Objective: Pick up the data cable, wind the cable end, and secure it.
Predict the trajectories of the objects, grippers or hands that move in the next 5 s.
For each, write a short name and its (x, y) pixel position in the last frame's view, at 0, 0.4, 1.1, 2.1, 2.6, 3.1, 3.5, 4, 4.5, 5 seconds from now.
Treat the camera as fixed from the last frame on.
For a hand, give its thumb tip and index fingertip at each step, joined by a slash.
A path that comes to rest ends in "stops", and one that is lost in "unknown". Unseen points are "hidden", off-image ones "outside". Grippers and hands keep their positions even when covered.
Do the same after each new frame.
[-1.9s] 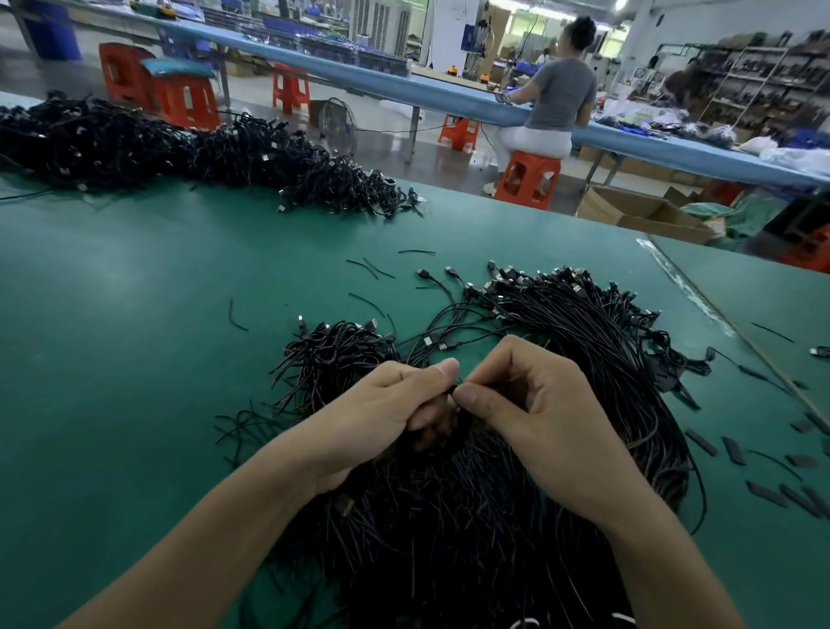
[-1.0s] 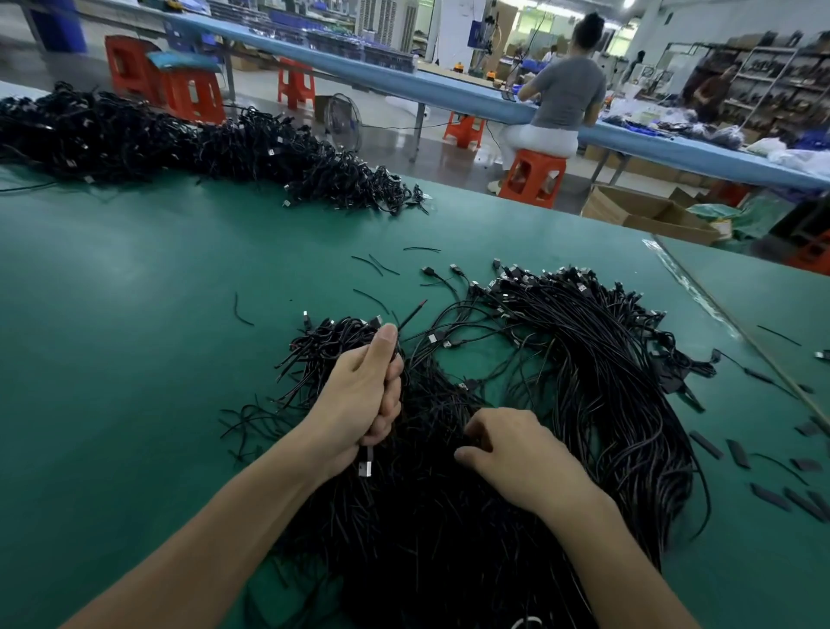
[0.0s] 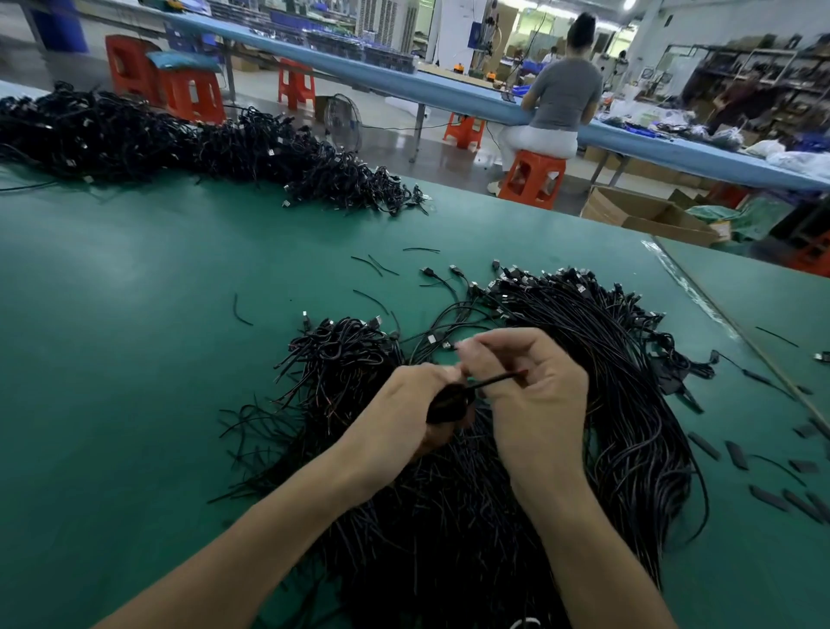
black USB data cable: (447, 403) (423, 372) (407, 449) (412, 459) (406, 456) (421, 461) (421, 465) (427, 453) (431, 444) (444, 409)
black twist tie: (459, 357) (439, 364) hidden hidden hidden hidden hidden hidden hidden hidden
left hand: (451, 362)/(467, 416) (408, 325)/(469, 330) (437, 342)/(430, 405) (450, 477)/(459, 463) (437, 453)/(446, 441) (465, 501)/(468, 471) (465, 488)/(471, 462) (457, 476)/(465, 454) (477, 489)/(462, 464) (463, 378)/(471, 384)
right hand: (464, 346)/(474, 344) (436, 376)/(427, 357) (439, 384)/(429, 396) (443, 443)/(430, 441) (449, 417)/(440, 416) (433, 444)/(429, 428) (432, 423)/(436, 426) (437, 419)/(435, 415) (437, 427)/(443, 429) (476, 362)/(474, 375)

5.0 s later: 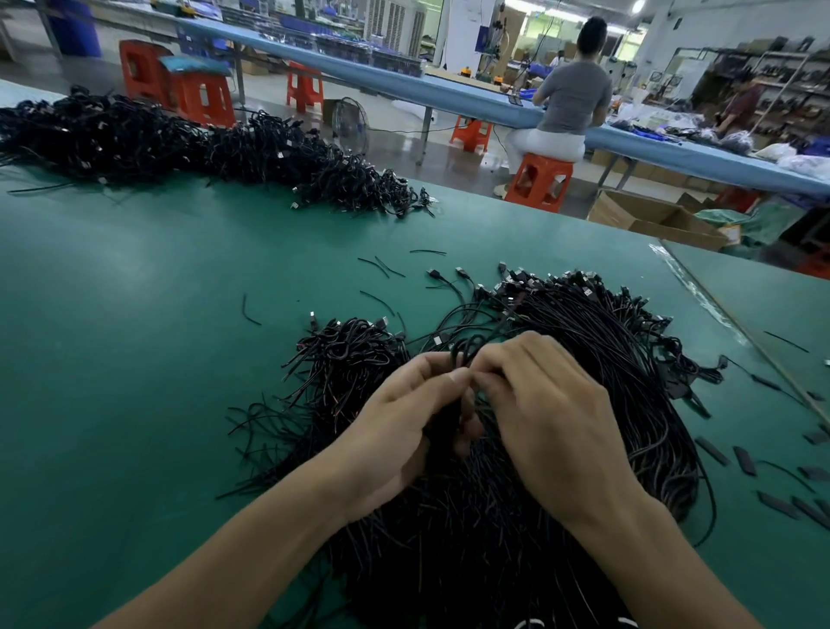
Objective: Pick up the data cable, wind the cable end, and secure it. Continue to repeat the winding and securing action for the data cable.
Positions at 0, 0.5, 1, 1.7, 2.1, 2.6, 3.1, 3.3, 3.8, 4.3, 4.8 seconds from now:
black USB data cable: (450, 409) (456, 357) (450, 369) (453, 366) (424, 414) (446, 381) (458, 354) (377, 305) (364, 329) hidden hidden
black USB data cable: hidden hidden hidden hidden hidden hidden hidden hidden (540, 348) (409, 366) (480, 332)
black twist tie: hidden (458, 373) (457, 378) (455, 386) (460, 386) (450, 391) hidden hidden hidden hidden hidden
left hand: (470, 378)/(477, 385) (469, 381)/(470, 367) (424, 332)/(455, 334) (411, 348)/(463, 355) (467, 388)/(444, 391) (418, 353)/(450, 363) (457, 383)/(448, 344) (388, 314)/(377, 294) (375, 315)/(372, 301) (465, 351)/(459, 368) (480, 366)/(435, 324)
right hand: (482, 362)/(481, 375) (465, 365)/(460, 372) (442, 391)/(427, 391) (456, 380)/(450, 391) (465, 378)/(461, 389) (454, 388)/(450, 396) (464, 388)/(461, 401) (529, 395)/(537, 381) (541, 344)/(525, 358) (424, 348)/(448, 398) (562, 330)/(537, 353)

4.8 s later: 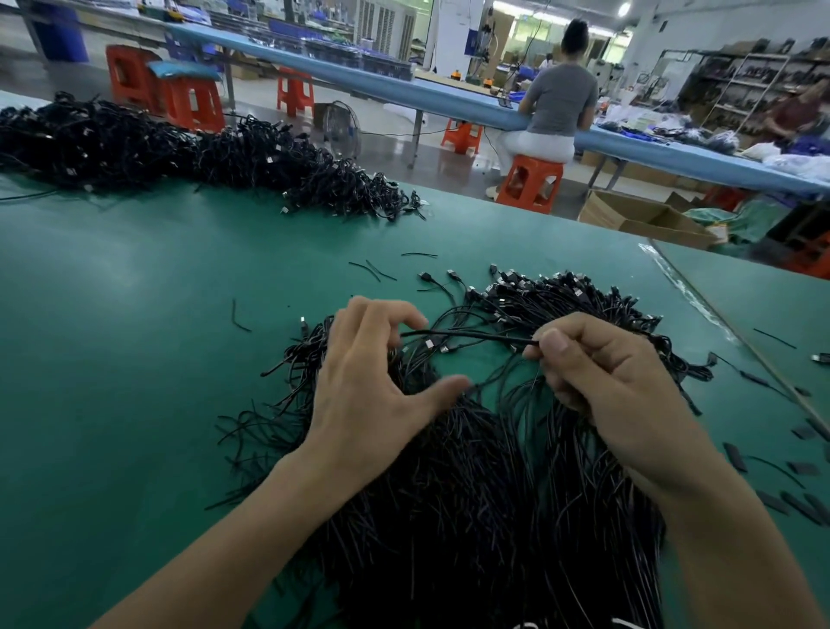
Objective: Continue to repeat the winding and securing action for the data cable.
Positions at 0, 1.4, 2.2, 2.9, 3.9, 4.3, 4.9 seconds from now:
black USB data cable: (467, 336) (414, 388) (405, 397) (387, 396) (426, 438) (420, 437) (368, 369)
left hand: (468, 370)/(422, 328) (407, 284)/(457, 329) (413, 305)/(475, 337) (414, 295)/(423, 354) (465, 385)/(417, 442) (449, 362)/(477, 457) (366, 333)/(365, 402)
right hand: (548, 333)/(524, 356) (439, 412)/(423, 427) (448, 394)/(442, 423) (438, 382)/(437, 421) (448, 417)/(464, 423) (437, 398)/(447, 408) (446, 454)/(461, 463)

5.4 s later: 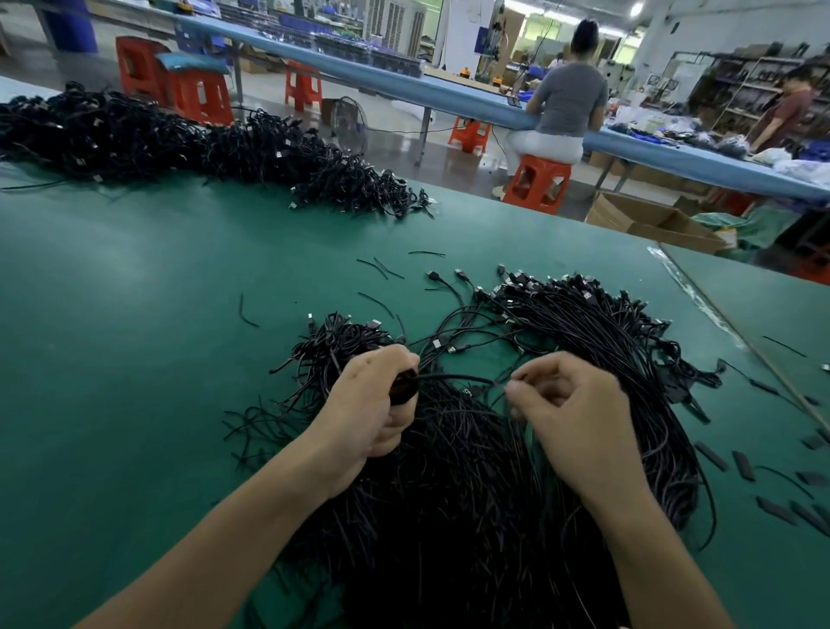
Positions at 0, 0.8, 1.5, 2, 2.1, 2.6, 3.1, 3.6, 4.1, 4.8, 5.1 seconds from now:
black USB data cable: (405, 386) (429, 418) (428, 402) (419, 424) (418, 427) (419, 453) (436, 463) (443, 451) (445, 458) (440, 464) (440, 465)
black twist tie: (506, 380) (448, 403) hidden hidden hidden hidden hidden (480, 410) (473, 418) hidden hidden
left hand: (412, 362)/(398, 393) (448, 349)/(502, 324) (437, 338)/(420, 410) (440, 351)/(444, 422) (439, 344)/(452, 429) (440, 337)/(455, 447) (447, 336)/(476, 431) (467, 402)/(458, 429) (472, 415)/(467, 432) (476, 430)/(458, 439) (474, 429)/(455, 437)
right hand: (506, 385)/(510, 383) (454, 391)/(436, 380) (447, 416)/(437, 425) (444, 436)/(438, 432) (436, 437)/(433, 443) (446, 457)/(431, 462) (439, 448)/(424, 451) (477, 427)/(475, 440) (475, 442)/(474, 451) (465, 454)/(465, 452) (469, 462)/(473, 455)

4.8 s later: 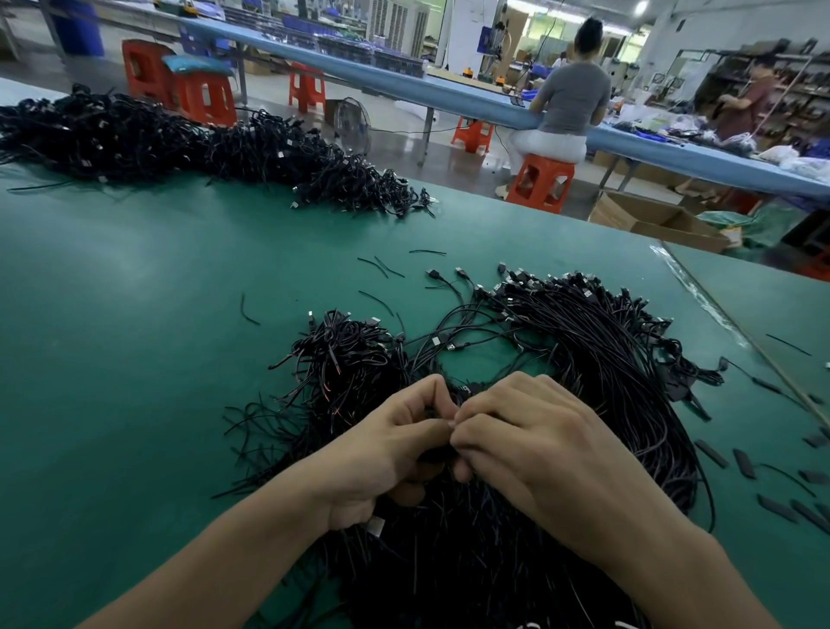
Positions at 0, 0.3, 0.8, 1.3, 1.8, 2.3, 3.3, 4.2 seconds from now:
black USB data cable: (434, 457) (435, 458) (430, 457) (419, 451) (451, 401) (466, 370) (446, 378) (450, 387)
left hand: (470, 423)/(452, 432) (468, 423)/(449, 430) (456, 420)/(445, 428) (437, 425)/(442, 426) (472, 420)/(466, 388) (448, 387)/(461, 377) (440, 378)/(463, 379) (432, 375)/(448, 364)
right hand: (459, 446)/(459, 445) (463, 455)/(467, 448) (458, 465)/(453, 444) (463, 449)/(466, 444) (460, 395)/(468, 391) (474, 380)/(494, 394) (457, 400)/(505, 411) (461, 400)/(497, 412)

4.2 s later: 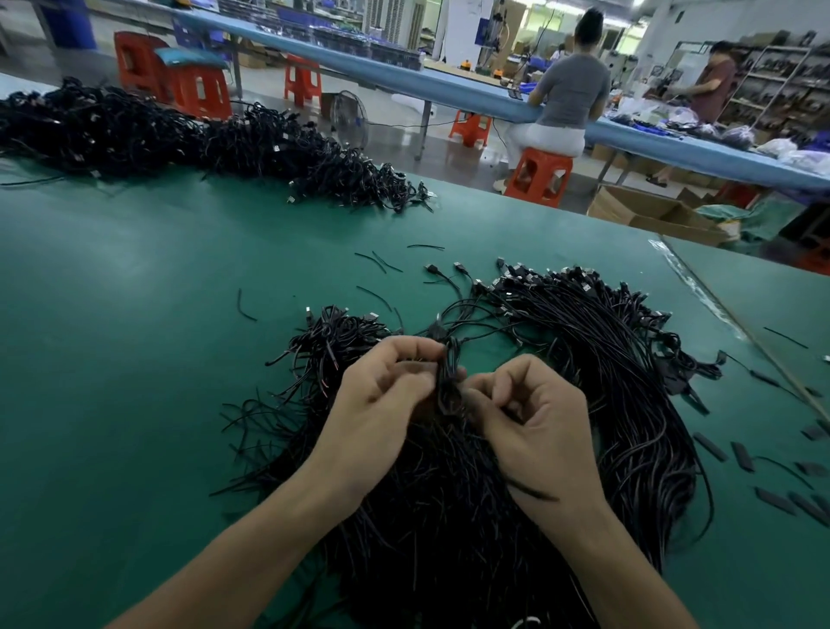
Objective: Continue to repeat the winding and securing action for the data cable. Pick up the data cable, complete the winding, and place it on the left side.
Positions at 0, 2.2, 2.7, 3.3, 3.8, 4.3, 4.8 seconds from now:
black USB data cable: hidden (475, 334) (463, 348) (514, 324) (516, 350) (426, 386) (431, 408)
left hand: (431, 371)/(447, 360) (487, 436)/(500, 433) (472, 279)/(453, 308) (491, 308)/(464, 328) (483, 344)/(439, 428) (414, 297)/(455, 309) (470, 345)/(446, 429)
right hand: (460, 396)/(497, 407) (553, 327)/(512, 344) (520, 421)/(512, 447) (579, 316)/(545, 337) (592, 330)/(557, 344) (446, 424)/(438, 450) (480, 376)/(469, 392)

